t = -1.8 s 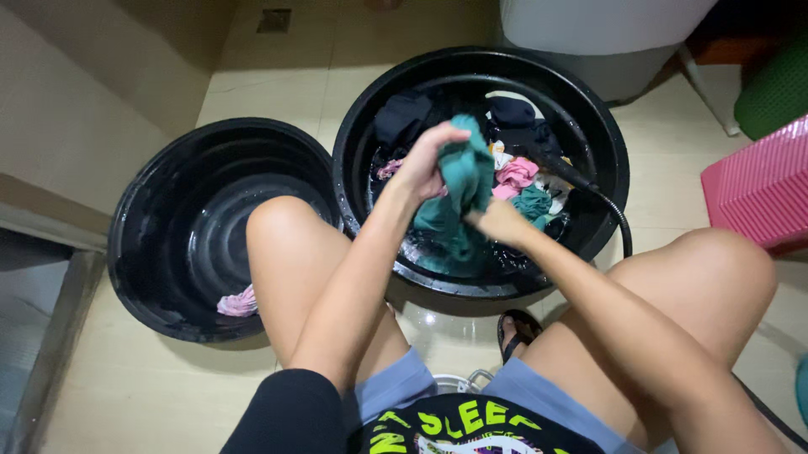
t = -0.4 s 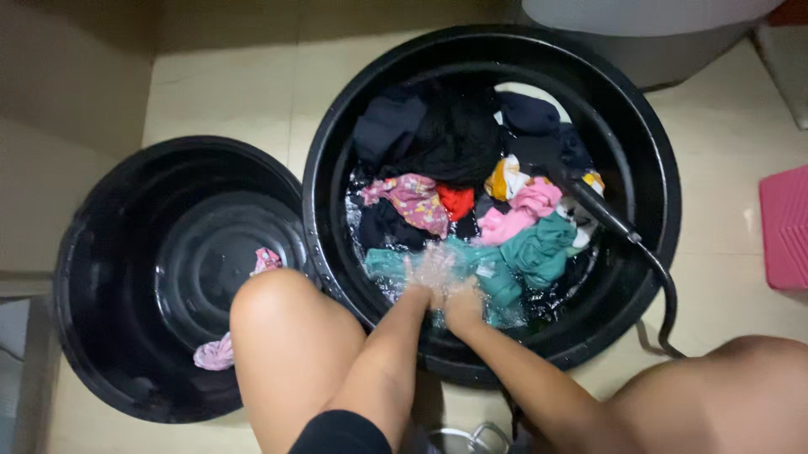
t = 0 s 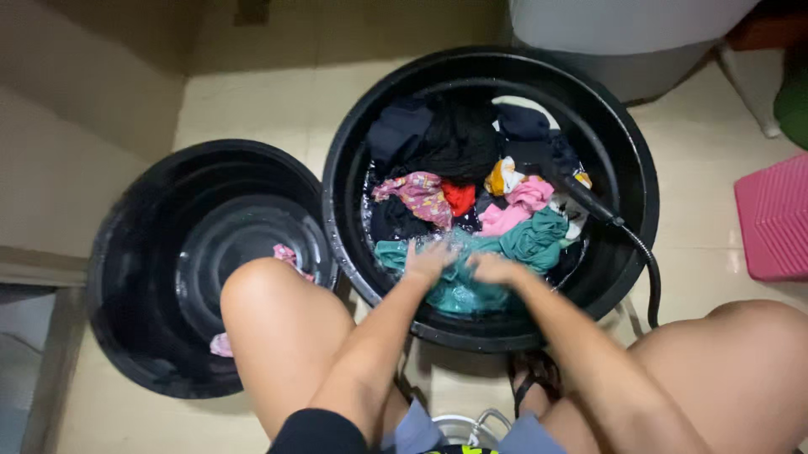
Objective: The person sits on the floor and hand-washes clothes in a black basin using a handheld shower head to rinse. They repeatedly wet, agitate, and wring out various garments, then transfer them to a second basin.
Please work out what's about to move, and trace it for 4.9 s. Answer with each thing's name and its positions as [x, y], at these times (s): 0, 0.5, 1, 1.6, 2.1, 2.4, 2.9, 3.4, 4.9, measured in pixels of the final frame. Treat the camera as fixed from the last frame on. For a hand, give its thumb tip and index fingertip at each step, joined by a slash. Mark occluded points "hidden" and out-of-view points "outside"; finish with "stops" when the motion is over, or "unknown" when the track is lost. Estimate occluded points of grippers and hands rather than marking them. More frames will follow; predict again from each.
teal garment: [470, 267] [475, 262] [470, 270] [474, 264] [477, 270] [465, 275] [496, 273] [480, 291] [598, 182]
left hand: [437, 270]/[449, 253] [373, 183]/[395, 204] [386, 183]/[375, 183] [431, 290]/[446, 275] [440, 288]/[447, 272] [430, 270]/[443, 261] [393, 139]/[440, 123] [478, 248]/[484, 240] [534, 308]/[536, 272]
right hand: [472, 276]/[468, 265] [511, 247]/[490, 232] [562, 281]/[552, 233] [471, 301]/[478, 267] [468, 301]/[471, 283] [491, 290]/[477, 269] [600, 271]/[565, 161] [485, 294]/[486, 265] outside

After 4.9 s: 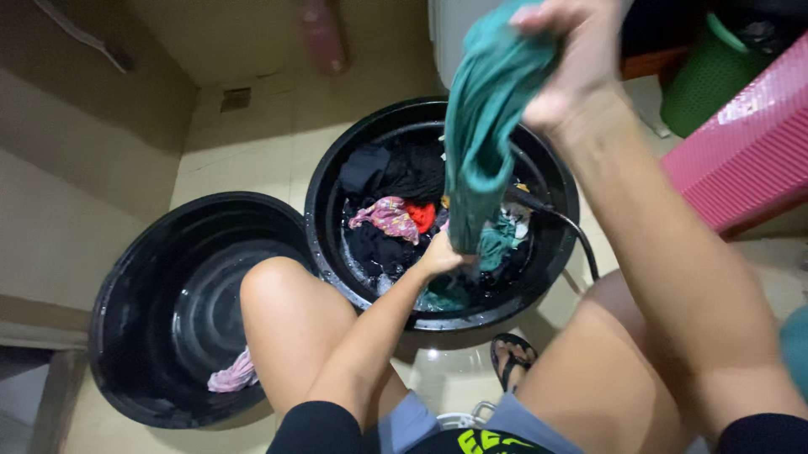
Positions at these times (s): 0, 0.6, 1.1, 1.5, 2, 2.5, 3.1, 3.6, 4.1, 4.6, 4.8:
teal garment: [482, 132] [441, 217] [446, 266] [435, 272] [426, 267] [446, 191] [445, 249] [432, 276] [450, 276] [449, 213] [454, 180]
left hand: [475, 263]/[474, 235] [398, 170]/[397, 166] [422, 268]/[420, 253] [416, 305]/[427, 277] [410, 292]/[422, 269] [440, 177]/[443, 151] [435, 230]/[435, 209] [416, 297]/[426, 277] [416, 295]/[430, 266] [457, 185]/[457, 166] [472, 109]/[469, 100]
right hand: [549, 14]/[546, 31] [490, 237]/[504, 220] [465, 262]/[462, 232] [436, 297]/[432, 265] [437, 296]/[428, 257] [446, 211]/[451, 201] [453, 252]/[456, 240] [437, 295]/[442, 260] [439, 290]/[439, 260] [454, 236]/[436, 202] [460, 215]/[443, 175]

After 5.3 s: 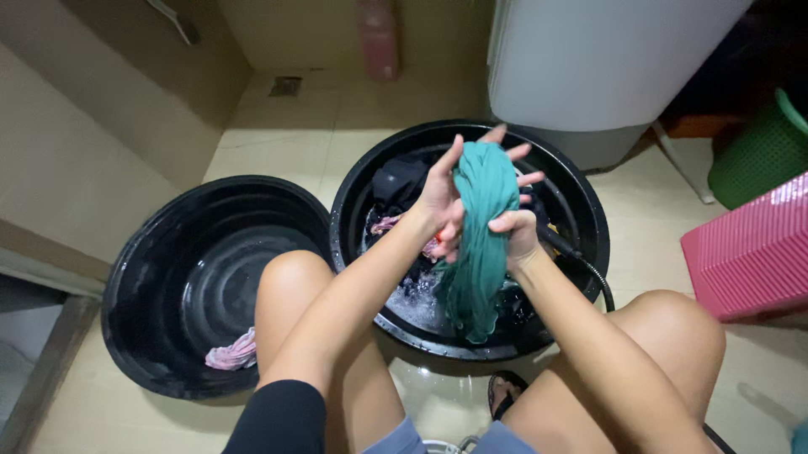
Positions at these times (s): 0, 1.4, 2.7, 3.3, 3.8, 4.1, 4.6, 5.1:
teal garment: [484, 227] [529, 184] [484, 169] [458, 187] [539, 164] [536, 162] [496, 188] [492, 169]
left hand: [460, 137]/[513, 146] [511, 252]/[465, 208] [503, 174]/[485, 190] [485, 175]/[474, 181] [495, 237]/[495, 165] [502, 203]/[496, 175] [499, 244]/[504, 229] [502, 197]/[499, 172]
right hand: [503, 227]/[459, 219] [503, 159]/[505, 168] [499, 219]/[470, 205] [448, 225]/[456, 217] [507, 152]/[513, 149] [475, 166]/[483, 165] [482, 197]/[488, 186] [490, 210]/[473, 192]

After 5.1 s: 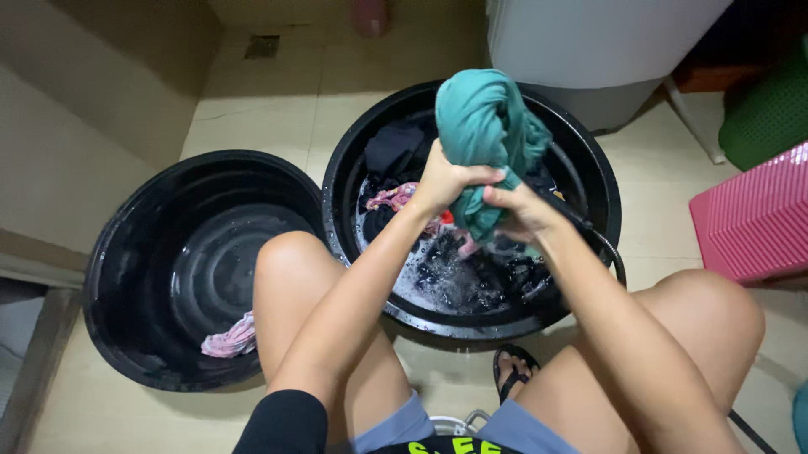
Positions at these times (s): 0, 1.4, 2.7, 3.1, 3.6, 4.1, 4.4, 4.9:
teal garment: [486, 141] [270, 113] [202, 305] stops
plain pink garment: [468, 243] [468, 243] [506, 213] [506, 160] [543, 170] [462, 259] [456, 262] [462, 242]
white and yellow garment: [490, 186] [490, 186] [490, 186] [529, 216] [500, 232] stops
left hand: [498, 173]/[495, 145] [303, 141]/[252, 97] [447, 240]/[441, 231] [466, 236]/[450, 206] [473, 208]/[468, 211] [446, 253]/[439, 246] [437, 284]/[440, 264] [464, 208]/[459, 208]
right hand: [485, 188]/[467, 167] [423, 205]/[427, 161] [490, 233]/[493, 226] [520, 161]/[507, 147] [652, 118]/[609, 117] [491, 255]/[498, 246] [470, 282]/[476, 254] [476, 259]/[485, 251]

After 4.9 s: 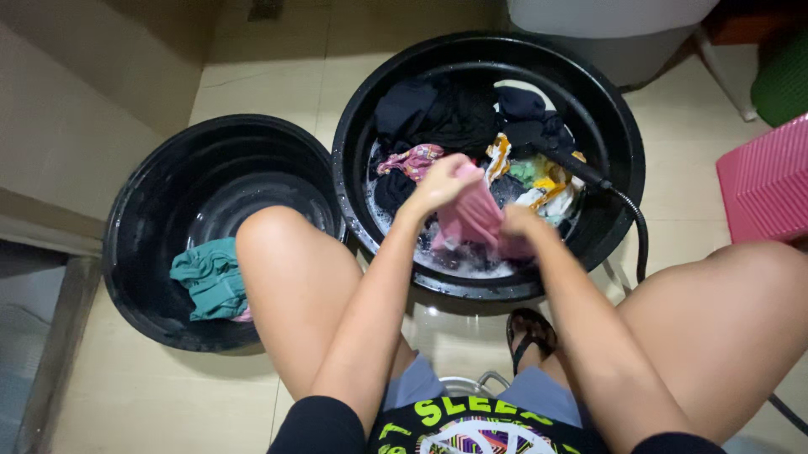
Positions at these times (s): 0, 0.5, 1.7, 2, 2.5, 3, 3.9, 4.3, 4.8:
plain pink garment: [473, 212] [493, 166] [465, 238] [458, 245] [493, 189] [450, 197] [458, 222] [466, 241] [505, 168]
left hand: [475, 176]/[470, 176] [454, 188]/[476, 198] [445, 224]/[440, 219] [453, 262]/[449, 261] [463, 194]/[479, 201] [454, 169]/[466, 175] [434, 216]/[432, 216] [462, 241]/[460, 216] [470, 178]/[479, 169]
right hand: [488, 229]/[496, 222] [522, 125]/[513, 113] [479, 230]/[483, 215] [480, 270]/[476, 256] [500, 154]/[503, 156] [442, 186]/[451, 186] [478, 247]/[475, 231] [466, 249]/[466, 238] [536, 134]/[531, 113]

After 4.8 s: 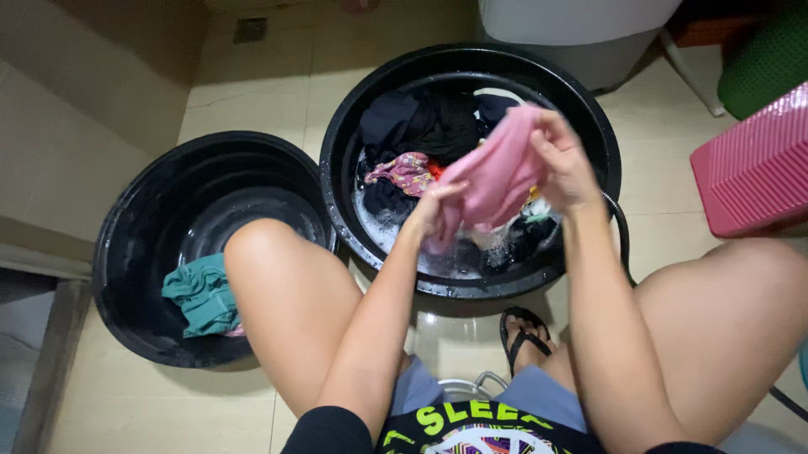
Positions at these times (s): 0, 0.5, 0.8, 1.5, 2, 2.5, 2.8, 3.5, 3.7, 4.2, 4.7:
plain pink garment: [492, 174] [467, 222] [465, 220] [458, 254] [456, 212] [468, 174] [458, 186] [475, 214] [457, 242] [454, 259] [502, 167]
left hand: [459, 185]/[468, 176] [461, 184]/[464, 191] [458, 184]/[464, 193] [456, 258]/[448, 255] [469, 172]/[473, 180] [432, 195]/[458, 201] [456, 175]/[486, 178] [456, 187]/[469, 202] [438, 227]/[425, 220] [439, 271]/[438, 260] [475, 225]/[476, 213]
right hand: [521, 140]/[515, 120] [454, 181]/[455, 190] [463, 179]/[468, 192] [461, 251]/[458, 247] [469, 232]/[469, 227] [487, 170]/[468, 160] [439, 184]/[457, 174] [487, 183]/[497, 189] [481, 215]/[484, 223] [472, 270]/[472, 264] [515, 134]/[506, 146]

